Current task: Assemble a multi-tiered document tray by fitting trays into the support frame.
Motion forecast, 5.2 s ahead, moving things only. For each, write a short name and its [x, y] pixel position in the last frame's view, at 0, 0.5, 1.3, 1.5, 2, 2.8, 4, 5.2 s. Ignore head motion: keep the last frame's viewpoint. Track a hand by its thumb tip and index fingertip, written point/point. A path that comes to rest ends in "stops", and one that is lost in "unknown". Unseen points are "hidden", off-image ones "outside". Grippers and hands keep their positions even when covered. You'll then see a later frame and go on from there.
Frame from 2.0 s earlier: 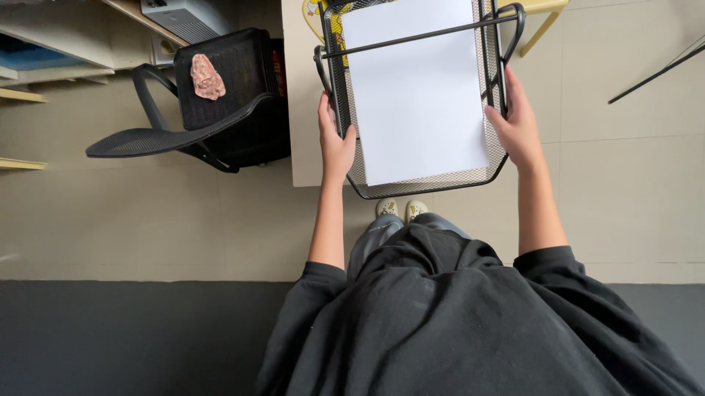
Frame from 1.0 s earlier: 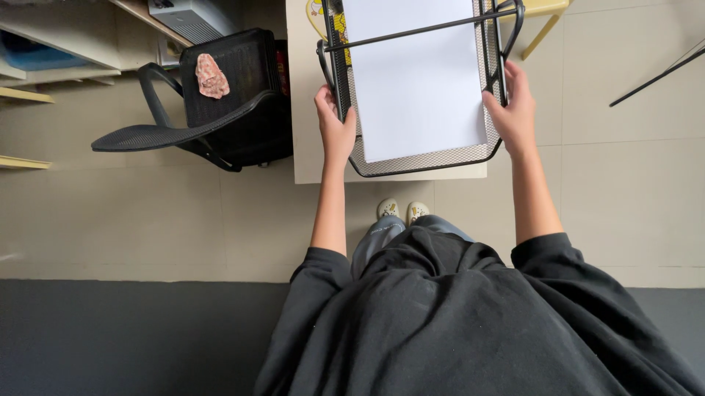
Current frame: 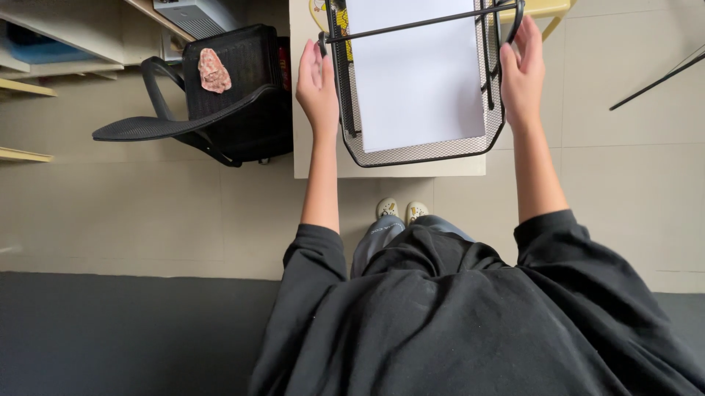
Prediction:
left hand: [327, 60]/[310, 41] [322, 47]/[312, 30] [330, 45]/[316, 39] [330, 46]/[319, 37] [331, 58]/[335, 58] [340, 62]/[350, 70] [319, 54]/[335, 62] [319, 51]/[329, 59]
right hand: [503, 48]/[527, 14] [490, 24]/[500, 3] [495, 29]/outside [394, 41]/[389, 13] [357, 53]/[357, 49] [366, 66]/[366, 58] [492, 19]/[510, 30] [491, 18]/[509, 31]

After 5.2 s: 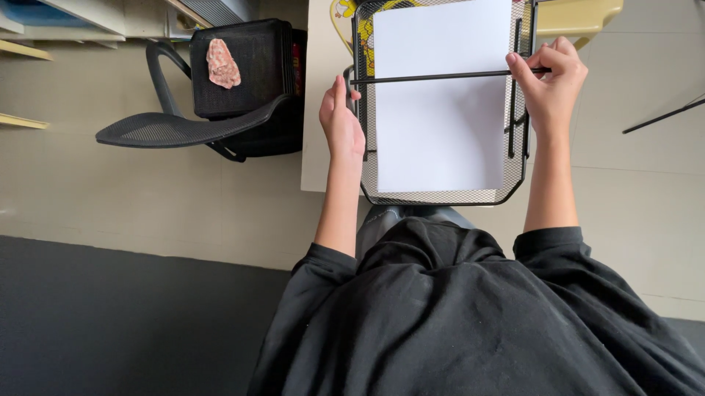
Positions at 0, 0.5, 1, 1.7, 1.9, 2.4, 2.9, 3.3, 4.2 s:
left hand: [337, 79]/[346, 87] [338, 83]/[347, 86] [339, 82]/[347, 84] [340, 82]/[344, 97] [339, 86]/[343, 99] [337, 90]/[336, 105] [366, 93]/[363, 86] [564, 108]/[570, 51] [554, 76]/[551, 47]
right hand: [511, 60]/[528, 73] [504, 69]/[527, 73] [502, 76]/[518, 71] [498, 79]/[515, 71] [497, 79]/[513, 73] [494, 80]/[510, 73] [585, 64]/[572, 61] [573, 77]/[564, 77] [553, 61]/[540, 75]

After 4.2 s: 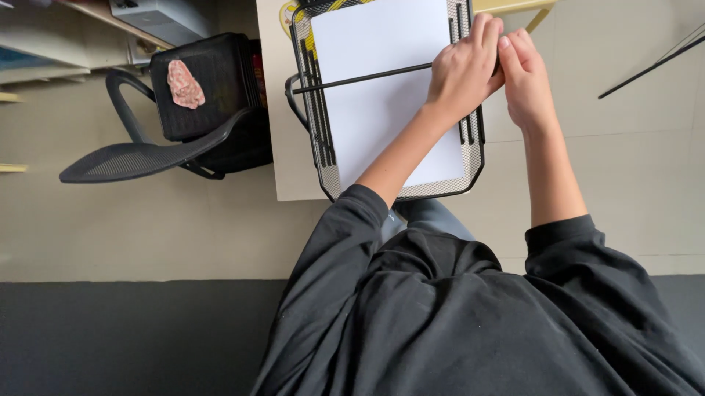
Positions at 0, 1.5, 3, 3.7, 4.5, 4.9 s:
left hand: [504, 56]/[494, 29] [312, 87]/[319, 86] [299, 81]/[307, 93] [302, 79]/[309, 93] [300, 84]/[301, 94] [298, 77]/[309, 91]
right hand: [501, 42]/[491, 57] [324, 87]/[328, 82] [476, 56]/[513, 24] [478, 55]/[513, 25] [475, 50]/[511, 23] [480, 49]/[512, 24]

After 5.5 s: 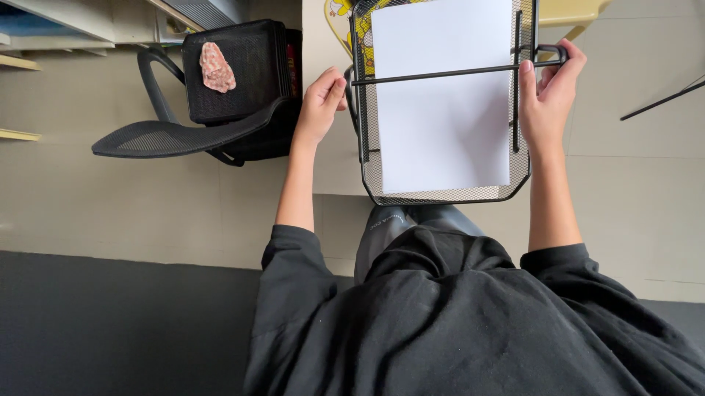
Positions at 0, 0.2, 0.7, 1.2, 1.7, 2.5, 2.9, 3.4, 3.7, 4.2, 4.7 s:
left hand: [342, 78]/[339, 95] [344, 79]/[342, 97] [345, 79]/[344, 97] [344, 83]/[345, 96] [340, 120]/[342, 110] [278, 265]/[277, 257] [207, 286]/[207, 277] [147, 223]/[148, 215] [106, 149]/[106, 138] [30, 22]/[22, 7] outside
right hand: [526, 67]/[557, 48] [528, 67]/[560, 49] [532, 65]/[562, 48] [536, 63]/[561, 47] [523, 92]/[561, 54] [295, 264]/[272, 246] [215, 257]/[192, 241] [156, 213]/[135, 196] [117, 153]/[101, 132] outside outside

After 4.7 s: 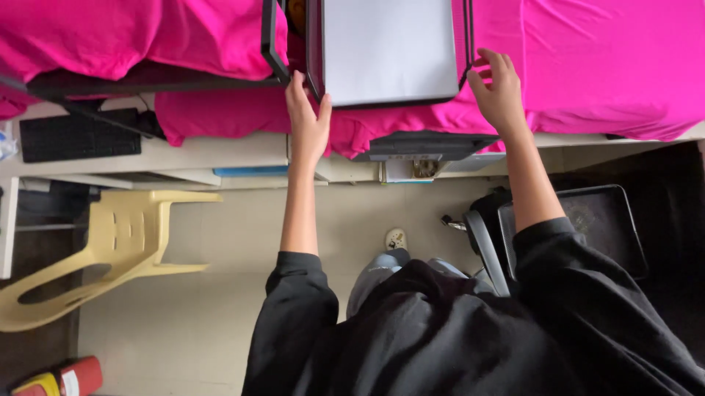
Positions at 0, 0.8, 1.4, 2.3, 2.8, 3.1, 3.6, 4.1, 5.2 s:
black mesh tray with paper stack: [390, 38] [388, 36] [532, 75] [608, 56] [594, 52] [615, 42] stops
black mesh tray with white sheet: hidden hidden [357, 26] [357, 26] [357, 26] [357, 26] [357, 26] [388, 8] [693, 209]
left hand: [327, 96]/[298, 71] [312, 99]/[303, 86] [434, 137]/[425, 118] [528, 122]/[521, 102] [527, 130]/[509, 101] [538, 111]/[535, 113] [338, 74]/[320, 51] [316, 53]/[303, 39] [623, 242]/[627, 222]
right hand: [472, 73]/[479, 51] [477, 50]/[484, 60] [624, 127]/[623, 136] [671, 95]/[683, 101] [663, 88]/[681, 85] [577, 80]/[587, 68] [455, 48]/[461, 40] [463, 35]/[452, 39] outside

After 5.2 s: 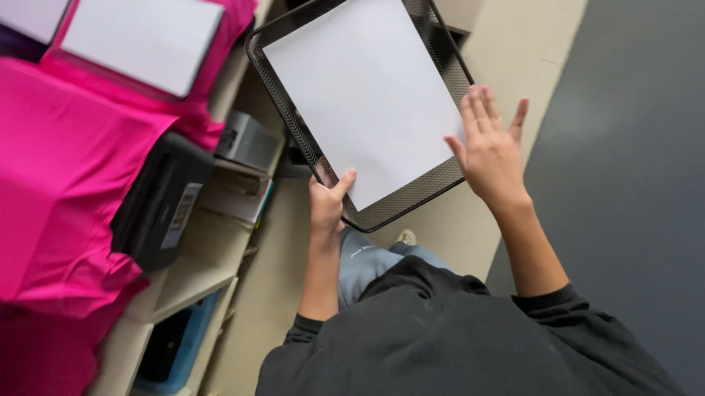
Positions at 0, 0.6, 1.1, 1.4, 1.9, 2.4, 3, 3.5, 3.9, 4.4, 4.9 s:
black mesh tray with white sheet: [363, 97] [428, 6] [460, 1] outside outside outside outside outside outside outside outside
left hand: [353, 172]/[346, 154] [418, 70]/[406, 60] [443, 56]/[431, 50] [451, 50]/[439, 49] [462, 27]/[450, 30] outside outside outside outside outside outside
right hand: [440, 140]/[459, 102] [523, 19]/outside outside outside outside outside outside outside outside outside outside

